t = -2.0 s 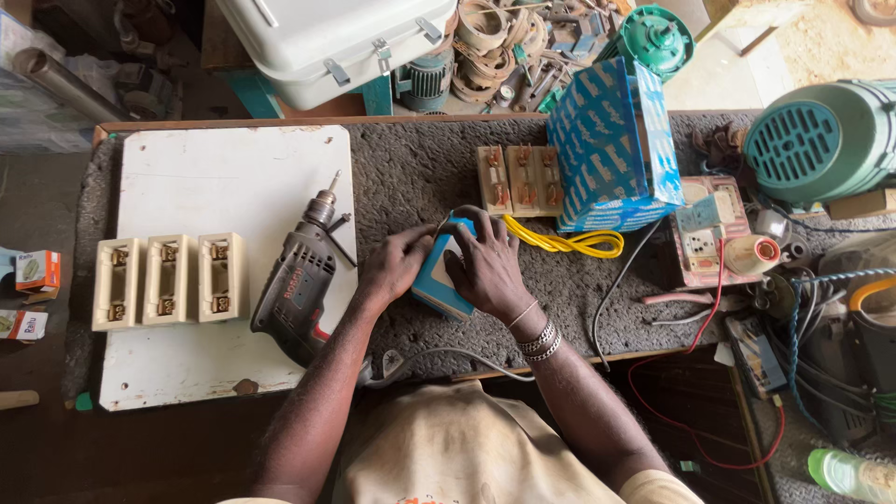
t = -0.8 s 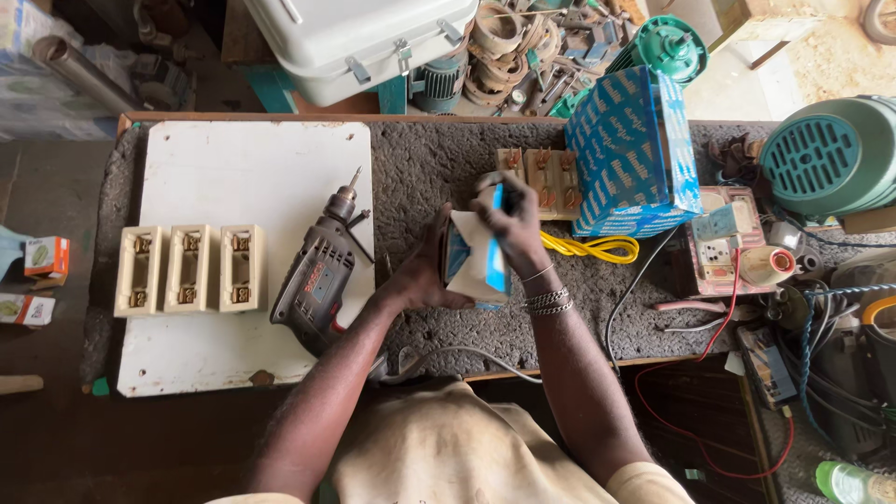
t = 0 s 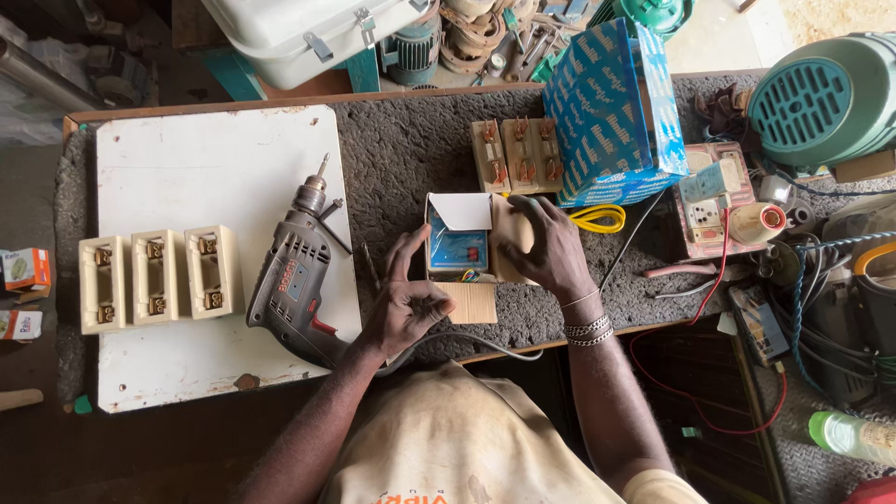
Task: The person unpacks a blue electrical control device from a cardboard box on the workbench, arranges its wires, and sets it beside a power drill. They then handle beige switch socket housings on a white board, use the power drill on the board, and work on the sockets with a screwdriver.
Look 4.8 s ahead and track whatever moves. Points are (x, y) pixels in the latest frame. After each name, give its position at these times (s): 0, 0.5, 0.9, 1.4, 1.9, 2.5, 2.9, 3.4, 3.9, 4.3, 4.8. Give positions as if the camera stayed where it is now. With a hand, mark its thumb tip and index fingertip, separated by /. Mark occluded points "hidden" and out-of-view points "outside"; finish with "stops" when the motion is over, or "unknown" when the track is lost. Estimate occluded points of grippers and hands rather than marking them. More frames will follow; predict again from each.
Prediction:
small blue and white cardboard box: (462, 241) (459, 238) (461, 237) (461, 239) (468, 247) (491, 221) (477, 219) (475, 212) (477, 233) (476, 236) (464, 225)
left hand: (455, 307)/(447, 301) (463, 299)/(438, 244) (465, 296)/(436, 244) (476, 309)/(413, 194) (475, 295)/(441, 169) (497, 282)/(503, 156) (479, 250)/(486, 182) (478, 266)/(500, 200) (489, 277)/(500, 207) (491, 282)/(497, 207) (480, 253)/(480, 183)
right hand: (501, 245)/(511, 199) (483, 222)/(489, 190) (474, 192)/(473, 183) (461, 207)/(467, 169) (431, 194)/(442, 185) (514, 174)/(454, 144) (514, 182)/(448, 126) (488, 163)/(428, 131) (487, 195)/(443, 174) (484, 195)/(450, 182) (490, 198)/(462, 185)

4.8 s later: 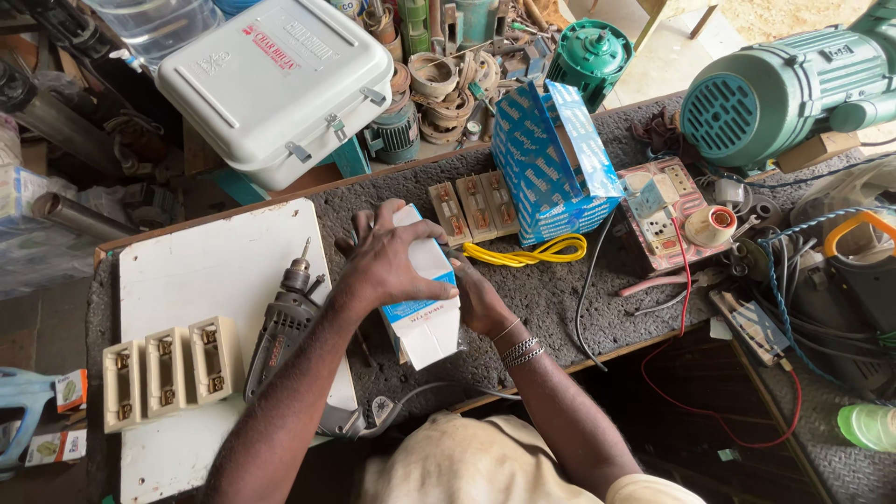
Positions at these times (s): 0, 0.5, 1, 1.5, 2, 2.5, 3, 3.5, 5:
small blue and white cardboard box: (417, 277) (343, 268) (297, 243) (338, 262) (334, 293) (343, 293) stops
blue control device with coloured wires: hidden (437, 313) (455, 306) (441, 308) (489, 287) (457, 260) (391, 228) (465, 234) (497, 288)
clear plastic bag: hidden (430, 317) (428, 315) (388, 314) (445, 288) (401, 262) (354, 231) (381, 230) hidden
left hand: (444, 301)/(436, 238) (356, 263)/(338, 199) (197, 240)/(232, 202) (282, 258)/(288, 245) (318, 269)/(313, 254) (448, 261)/(419, 216) (380, 224)/(341, 218) (460, 249)/(419, 242) unknown
right hand: (449, 250)/(426, 242) (453, 272)/(446, 256) (469, 264)/(472, 265) (424, 343)/(444, 251) (504, 269)/(498, 232) (494, 241)/(465, 219) (449, 290)/(442, 273) (499, 270)/(481, 226) (407, 316)/(420, 269)

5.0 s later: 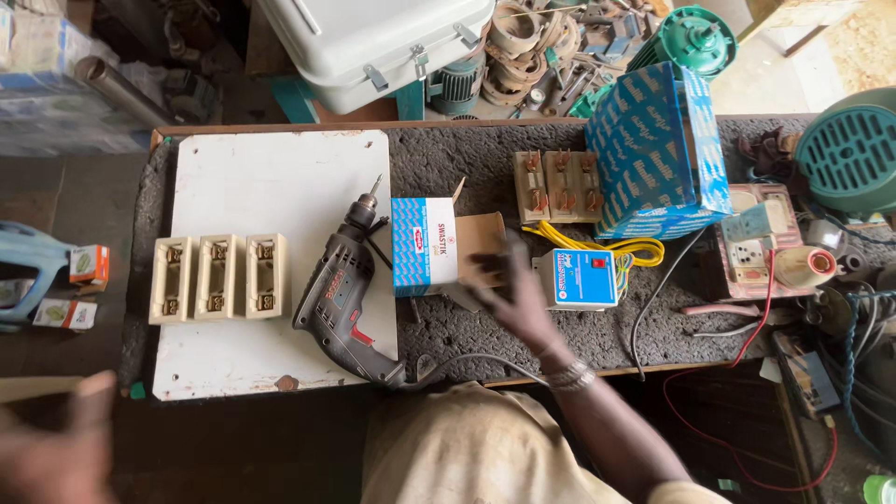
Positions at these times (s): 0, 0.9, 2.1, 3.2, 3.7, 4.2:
small blue and white cardboard box: (431, 246) (367, 271) (111, 348) stops
blue control device with coloured wires: (582, 279) (582, 279) (553, 273) (442, 231) (458, 247) (452, 253)
right hand: (472, 282)/(494, 236) (493, 324)/(467, 311) (535, 314)/(593, 254) (517, 304)/(525, 285) (529, 312)/(531, 282) (522, 300)/(535, 277)

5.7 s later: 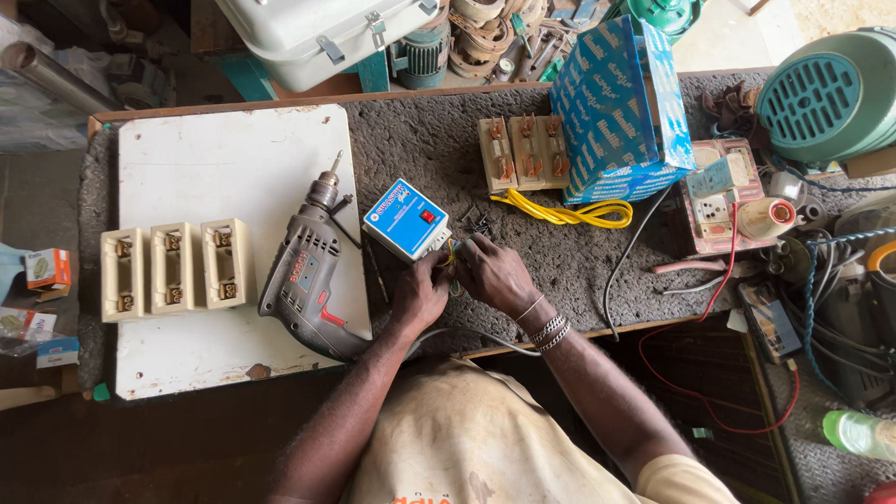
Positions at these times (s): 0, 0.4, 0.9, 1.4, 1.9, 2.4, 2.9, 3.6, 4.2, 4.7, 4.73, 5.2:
blue control device with coloured wires: (406, 221) (408, 222) (411, 224) (411, 224) (411, 223) (408, 224) (412, 224) (413, 200) (415, 175) stops
small yellow rubber band: (452, 256) (471, 252) (493, 239) (473, 256) (586, 212) (519, 229) stops
left hand: (456, 263)/(453, 252) (462, 264)/(460, 257) (459, 269)/(460, 265) (460, 266)/(463, 261) (460, 262)/(459, 259) (459, 264)/(458, 257) (430, 288)/(429, 261) (305, 298)/(308, 290) (301, 303)/(306, 295) (309, 306)/(313, 297) (315, 306)/(319, 296) (344, 278)/(353, 266)
right hand: (452, 264)/(461, 252) (483, 238)/(490, 234) (520, 209)/(523, 213) (485, 228)/(494, 221) (586, 203)/(600, 197) (538, 239)/(526, 222) (468, 268)/(471, 257) (398, 236)/(427, 177) (515, 221)/(523, 214) (510, 209)/(520, 210) (507, 212)/(517, 213) (341, 283)/(342, 271)

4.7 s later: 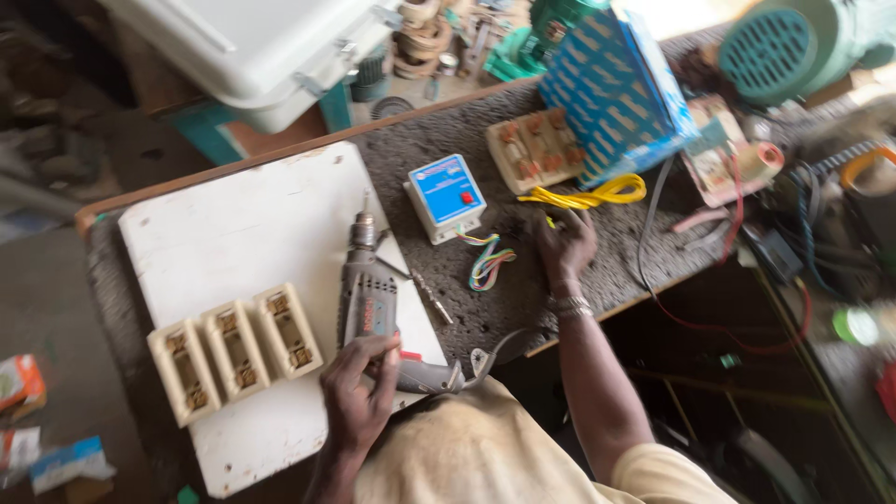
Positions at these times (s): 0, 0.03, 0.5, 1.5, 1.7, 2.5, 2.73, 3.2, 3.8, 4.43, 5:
grey power drill: (368, 304) (368, 304) (368, 304) (359, 294) (368, 284) (382, 288) (383, 286) (382, 283) (382, 286) (381, 291) (378, 396)
left hand: (393, 350)/(395, 340) (398, 349)/(399, 338) (411, 313)/(414, 299) (139, 389)/(132, 385) (92, 375)/(87, 363) (203, 366)/(197, 363) (202, 355)/(204, 355) (200, 358)/(210, 355) (202, 358)/(207, 358) (114, 379)/(123, 381) (210, 290)/(215, 283)
right hand: (538, 207)/(547, 205) (537, 210)/(546, 208) (422, 320)/(424, 309) (338, 339)/(374, 264) (341, 321)/(388, 250) (363, 315)/(396, 248) (365, 316)/(397, 247) (366, 318)/(400, 248) (366, 317)/(400, 248) (359, 316)/(403, 248) (378, 450)/(379, 323)

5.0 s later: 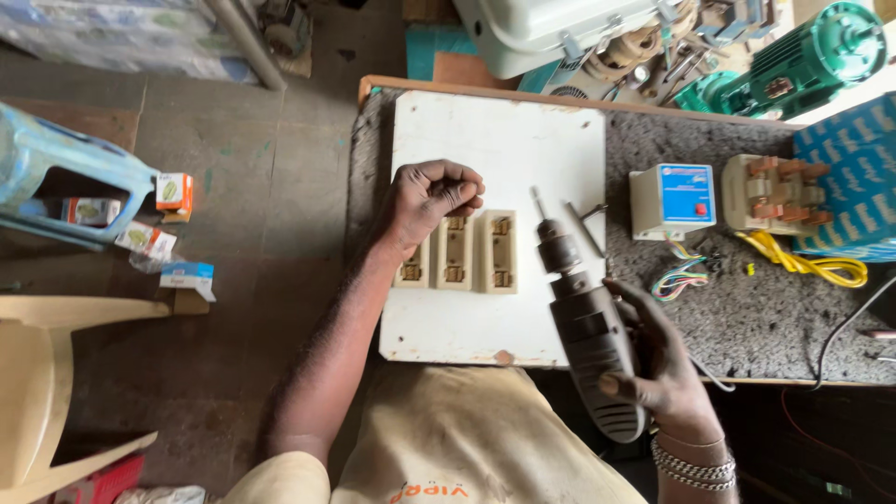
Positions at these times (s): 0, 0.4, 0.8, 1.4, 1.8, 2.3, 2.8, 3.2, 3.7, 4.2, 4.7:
grey power drill: (594, 343) (624, 354) (646, 369) (663, 384) (656, 392) (605, 302) (561, 286) (575, 284) stops
left hand: (471, 189)/(475, 185) (524, 198)/(533, 193) (527, 209)/(536, 209) (536, 218)/(543, 214) (534, 226)/(536, 224) (458, 201)/(438, 149) (356, 258)/(343, 219) (403, 307)/(379, 210) (414, 301)/(403, 218) (412, 301)/(400, 214) (402, 313)/(385, 204)
right hand: (601, 387)/(608, 283) (659, 401)/(617, 291) (690, 410)/(626, 299) (712, 428)/(643, 307) (703, 435)/(639, 313) (594, 346)/(612, 262) (540, 308)/(584, 261) (457, 306)/(496, 230) (430, 299)/(422, 203) (428, 299)/(420, 205) (486, 266)/(502, 205)

